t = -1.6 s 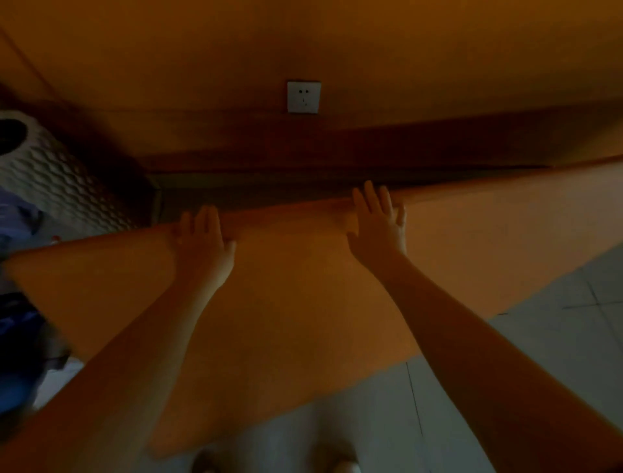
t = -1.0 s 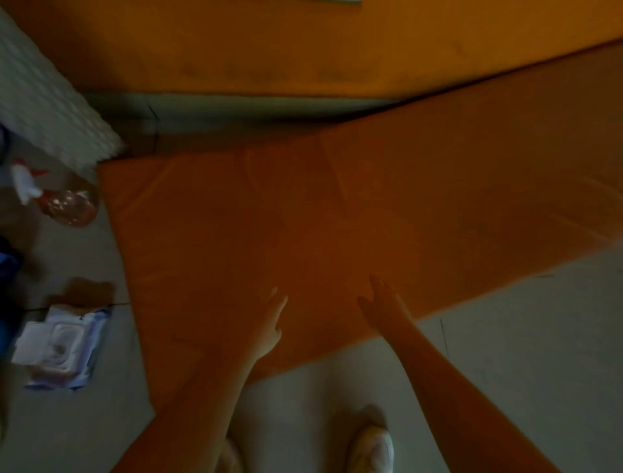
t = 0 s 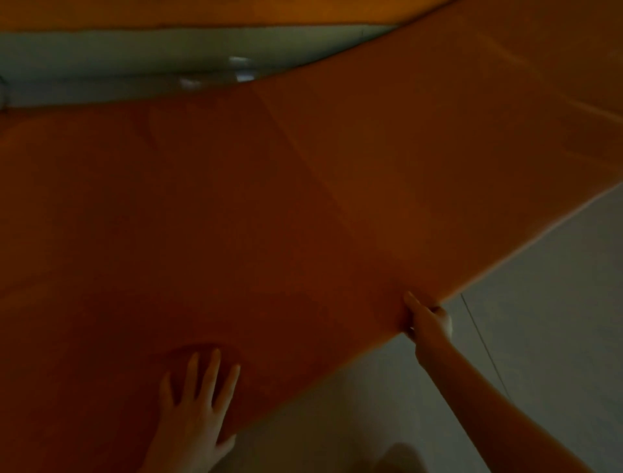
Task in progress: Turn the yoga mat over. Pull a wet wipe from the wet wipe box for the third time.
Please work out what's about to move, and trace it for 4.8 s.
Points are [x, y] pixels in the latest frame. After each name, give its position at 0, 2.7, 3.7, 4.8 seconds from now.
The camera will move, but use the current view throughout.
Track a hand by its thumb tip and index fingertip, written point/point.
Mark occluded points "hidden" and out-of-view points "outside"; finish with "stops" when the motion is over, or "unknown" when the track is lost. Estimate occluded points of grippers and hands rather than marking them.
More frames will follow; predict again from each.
orange yoga mat: [321, 210] [274, 255] stops
white wet wipe: hidden hidden outside [34, 359]
left hand: outside/[231, 370] outside outside outside
right hand: [403, 294]/[410, 300] outside outside [4, 316]/[16, 319]

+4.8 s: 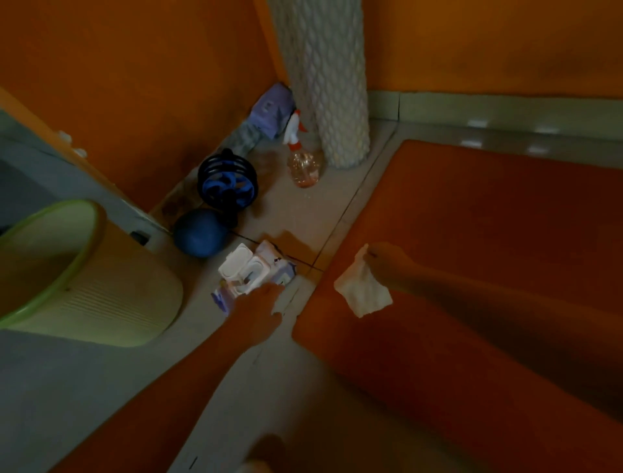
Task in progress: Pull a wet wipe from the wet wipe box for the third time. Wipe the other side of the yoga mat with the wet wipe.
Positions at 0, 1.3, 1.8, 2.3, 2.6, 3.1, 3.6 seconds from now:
white wet wipe: [361, 286] [394, 311] [367, 345] [383, 367] [402, 373] [370, 321] [398, 283]
left hand: [279, 310]/[280, 283] [323, 330]/[318, 295] [310, 327]/[318, 301] [315, 331]/[318, 299] [314, 342]/[318, 304] [319, 317]/[321, 293] [316, 310]/[316, 292]
right hand: [369, 251]/[365, 257] [372, 329]/[389, 305] [339, 370]/[356, 333] [337, 378]/[375, 346] [372, 393]/[394, 353] [329, 334]/[357, 306] [372, 293]/[390, 269]

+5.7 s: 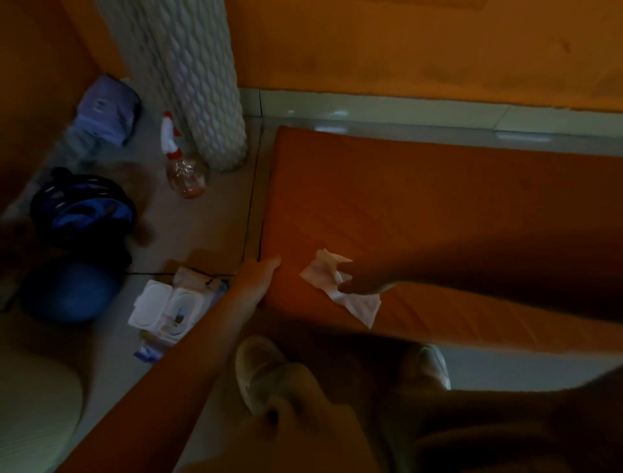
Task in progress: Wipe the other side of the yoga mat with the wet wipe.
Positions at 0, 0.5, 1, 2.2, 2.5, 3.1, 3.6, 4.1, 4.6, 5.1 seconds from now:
white wet wipe: [336, 284] [334, 279] [336, 281] [331, 286] [309, 289] [313, 260] [322, 236] [301, 217] [300, 200] [307, 170]
right hand: [340, 283]/[339, 272] [337, 288]/[335, 261] [331, 281]/[325, 259] [332, 296]/[315, 276] [311, 301]/[293, 281] [311, 270]/[297, 258] [321, 239]/[315, 233] [299, 221]/[292, 215] [299, 202]/[294, 196] [302, 174]/[302, 167]

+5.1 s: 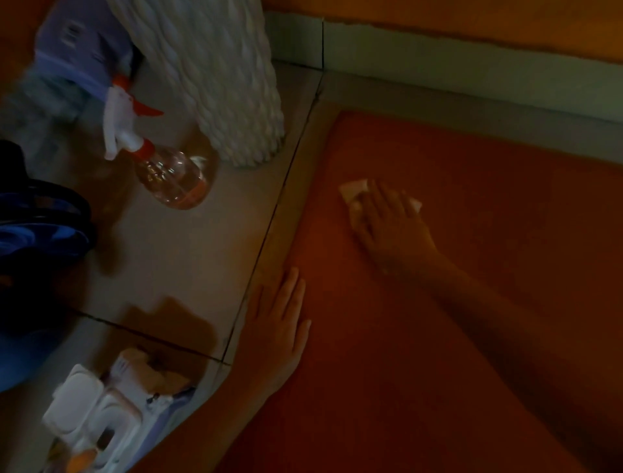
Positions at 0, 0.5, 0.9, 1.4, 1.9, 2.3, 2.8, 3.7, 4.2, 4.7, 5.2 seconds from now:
white wet wipe: [368, 198] [389, 142] [396, 126] [443, 149] [417, 207] [381, 244] [368, 153] [392, 253] [372, 288] [373, 295] [394, 317]
left hand: [309, 312]/[301, 280] [318, 306]/[306, 273] [319, 305]/[305, 272] [319, 307]/[307, 273] [319, 306]/[308, 272] [315, 309]/[303, 274] [313, 311]/[302, 278] [312, 310]/[301, 278] [312, 311]/[302, 278] [312, 310]/[300, 279] [321, 327]/[300, 301]
right hand: [356, 210]/[361, 185] [369, 147]/[382, 126] [381, 133]/[385, 118] [426, 160]/[439, 137] [413, 224]/[414, 188] [380, 262]/[372, 228] [377, 174]/[373, 159] [366, 258]/[396, 221] [354, 308]/[370, 251] [358, 313]/[369, 258] [378, 350]/[392, 281]

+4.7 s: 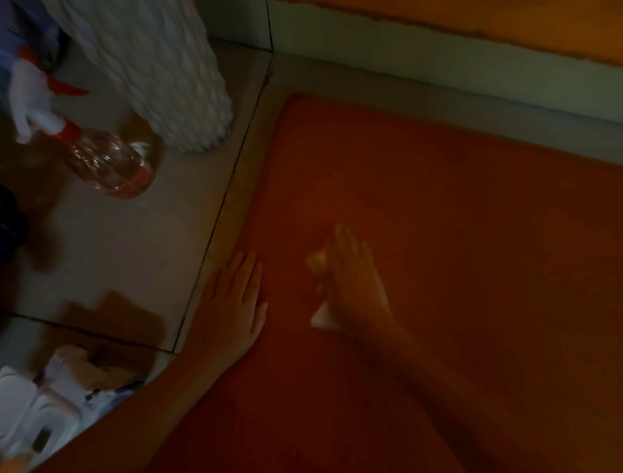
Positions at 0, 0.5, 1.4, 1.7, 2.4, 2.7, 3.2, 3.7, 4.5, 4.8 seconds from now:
white wet wipe: [324, 278] [345, 298] [423, 454] [385, 425] outside outside [411, 420] [411, 366] [414, 296] [411, 275]
left hand: [263, 296]/[252, 266] [270, 311]/[252, 288] [270, 383]/[256, 326] [277, 393]/[266, 335] [276, 389]/[271, 334] [294, 377]/[274, 330] [314, 409]/[308, 343] [320, 385]/[313, 326] [333, 289]/[328, 247] [331, 289]/[320, 255]
right hand: [310, 296]/[320, 242] [329, 330]/[343, 263] outside/[412, 408] [369, 448]/[368, 377] outside outside/[339, 461] [396, 432]/[414, 372] [404, 375]/[418, 327] [420, 293]/[414, 254] [419, 276]/[419, 261]

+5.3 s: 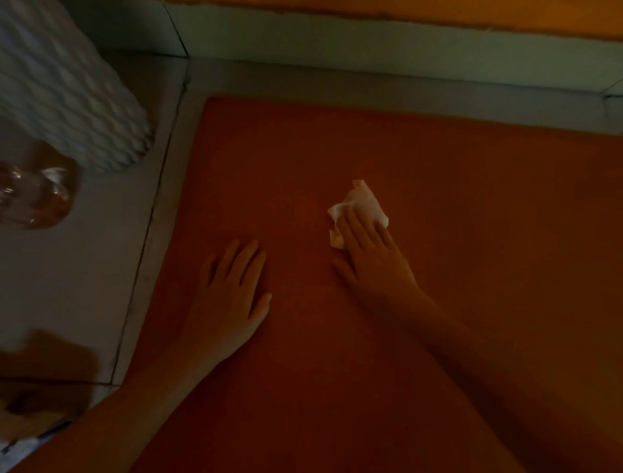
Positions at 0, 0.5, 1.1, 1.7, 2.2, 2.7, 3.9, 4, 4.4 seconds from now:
white wet wipe: [357, 210] [347, 167] [361, 121] [363, 117] [366, 142] [358, 191] [378, 290] [402, 302] [438, 396]
left hand: [269, 292]/[259, 259] [269, 244]/[254, 214] [270, 245]/[254, 215] [271, 240]/[253, 215] [269, 245]/[254, 215] [270, 245]/[253, 215] [286, 320]/[264, 272] [289, 333]/[268, 281] [295, 394]/[279, 336]
right hand: [335, 250]/[343, 208] [350, 186]/[353, 154] [357, 144]/[366, 112] [355, 135]/[360, 103] [364, 159]/[368, 131] [359, 215]/[357, 179] [355, 327]/[352, 279] [391, 336]/[385, 287] [416, 442]/[412, 377]

